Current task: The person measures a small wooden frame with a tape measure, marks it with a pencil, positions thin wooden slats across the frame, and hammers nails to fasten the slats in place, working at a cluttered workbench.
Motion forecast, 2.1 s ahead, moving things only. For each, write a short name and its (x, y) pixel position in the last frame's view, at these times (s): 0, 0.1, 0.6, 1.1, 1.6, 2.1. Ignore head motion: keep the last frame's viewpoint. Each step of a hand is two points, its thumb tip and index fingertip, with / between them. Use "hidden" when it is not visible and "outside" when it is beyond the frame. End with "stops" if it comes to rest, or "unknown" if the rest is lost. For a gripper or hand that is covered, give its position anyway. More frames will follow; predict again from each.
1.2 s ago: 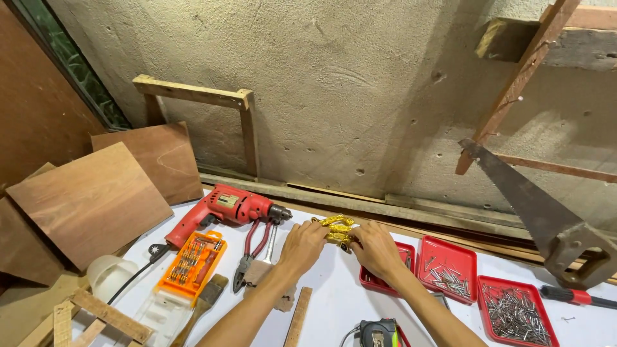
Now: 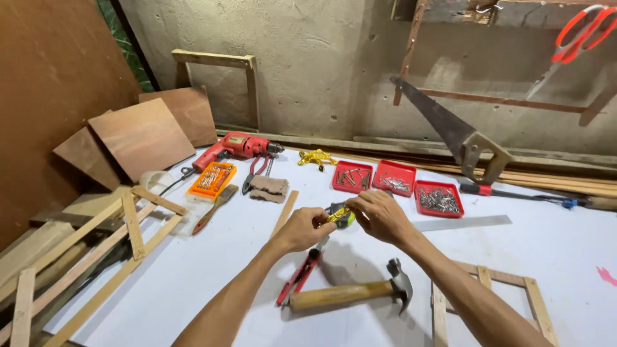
ornate gold handle: (338, 214) (352, 226) (428, 312) (450, 316) (442, 310) (443, 314)
left hand: (333, 227)/(328, 227) (346, 238)/(341, 242) (435, 322)/(425, 311) (459, 321)/(444, 319) (450, 322)/(434, 303) (451, 325)/(436, 301)
right hand: (354, 212)/(349, 204) (368, 225)/(362, 219) (446, 295)/(434, 286) (471, 329)/(463, 307) (464, 327)/(460, 317) (464, 329)/(458, 313)

